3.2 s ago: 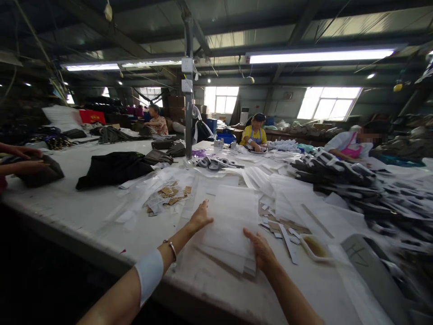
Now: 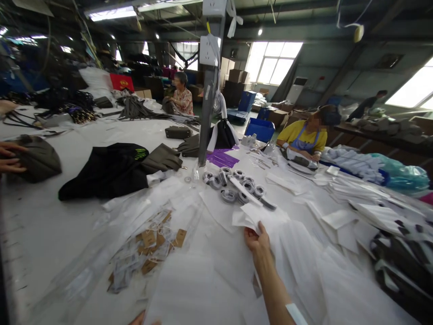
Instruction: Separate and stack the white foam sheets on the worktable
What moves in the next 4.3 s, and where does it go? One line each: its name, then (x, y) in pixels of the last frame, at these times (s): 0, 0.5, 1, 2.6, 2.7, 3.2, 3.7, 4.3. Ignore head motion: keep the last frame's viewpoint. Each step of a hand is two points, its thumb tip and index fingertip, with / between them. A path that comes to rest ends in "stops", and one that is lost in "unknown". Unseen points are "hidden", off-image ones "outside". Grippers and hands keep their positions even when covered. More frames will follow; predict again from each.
bunch of white foam sheets: (258, 221) outside outside outside outside hidden hidden hidden
white foam sheet: hidden (240, 245) (240, 245) (240, 245) (240, 245) (238, 244) (222, 273) outside
right hand: (257, 222)/(258, 225) outside outside/(228, 298) outside outside (253, 252)/(260, 254) unknown

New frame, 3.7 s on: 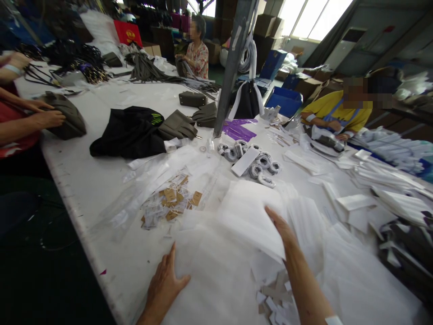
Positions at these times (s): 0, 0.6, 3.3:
stack of white foam sheets: (206, 275) (202, 273) (213, 309)
white foam sheet: (232, 228) (207, 258) hidden
left hand: (182, 275)/(172, 246) (191, 280)/(195, 261) (196, 259)/(187, 242)

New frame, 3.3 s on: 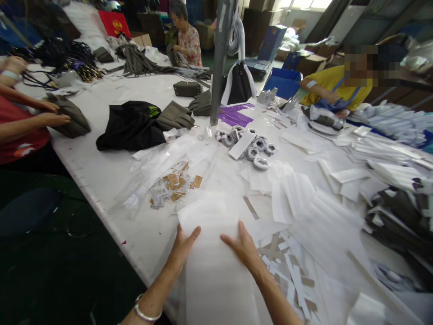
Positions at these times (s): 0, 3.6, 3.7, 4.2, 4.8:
stack of white foam sheets: (215, 262) (200, 272) (200, 275) (200, 264) (193, 270)
white foam sheet: hidden (213, 221) (213, 222) (229, 190) (197, 248)
left hand: (198, 226)/(190, 216) (194, 229)/(207, 220) (195, 231)/(207, 220) (188, 221)/(192, 223) (166, 215)/(188, 216)
right hand: (226, 233)/(233, 218) (224, 237)/(220, 235) (222, 235)/(219, 232) (252, 196)/(254, 198) (228, 266)/(208, 256)

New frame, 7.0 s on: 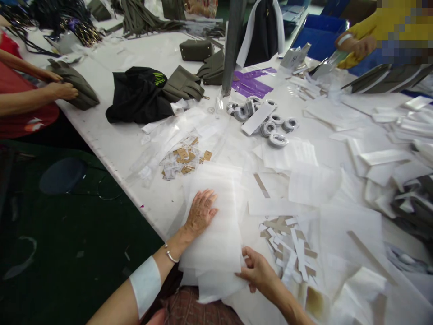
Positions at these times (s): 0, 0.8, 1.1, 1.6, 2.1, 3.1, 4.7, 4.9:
stack of white foam sheets: (215, 230) (211, 229) (211, 229) (211, 229) (211, 229) (211, 229) (210, 229) (207, 226)
thin white foam sheet: (227, 275) (246, 214) (222, 215) (238, 225) (254, 235) hidden hidden hidden
white foam sheet: (290, 156) (290, 156) (290, 156) (290, 156) (290, 156) (292, 145) (212, 222) (207, 224)
left hand: (215, 208)/(218, 196) (214, 208)/(214, 195) (200, 200)/(206, 187) (204, 204)/(212, 197) (207, 203)/(213, 197) (207, 204)/(214, 196) (189, 189)/(195, 189) (178, 195)/(178, 189)
right hand: (236, 273)/(237, 262) (250, 215)/(253, 222) (229, 211)/(233, 222) unknown

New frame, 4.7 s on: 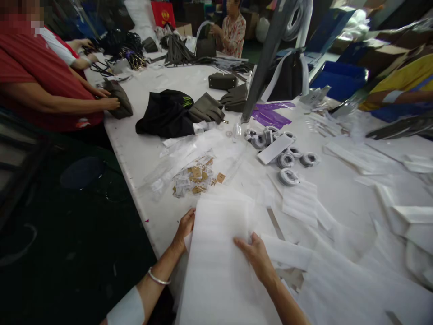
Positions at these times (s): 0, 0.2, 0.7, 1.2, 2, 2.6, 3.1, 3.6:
stack of white foam sheets: (216, 266) (212, 261) (218, 262) (217, 259) (219, 258) (214, 253) (209, 254) (215, 241)
small white foam sheet: hidden hidden hidden hidden hidden (246, 244) (308, 316) (308, 316)
left hand: (200, 212)/(205, 213) (187, 218)/(188, 210) (221, 280)/(229, 271) (220, 281)/(227, 270) (222, 281)/(233, 278) (219, 245)/(221, 238) (198, 226)/(188, 213) (210, 227)/(193, 204)
right hand: (235, 237)/(237, 231) (233, 236)/(238, 231) (253, 233)/(253, 232) (248, 241)/(245, 233) unknown

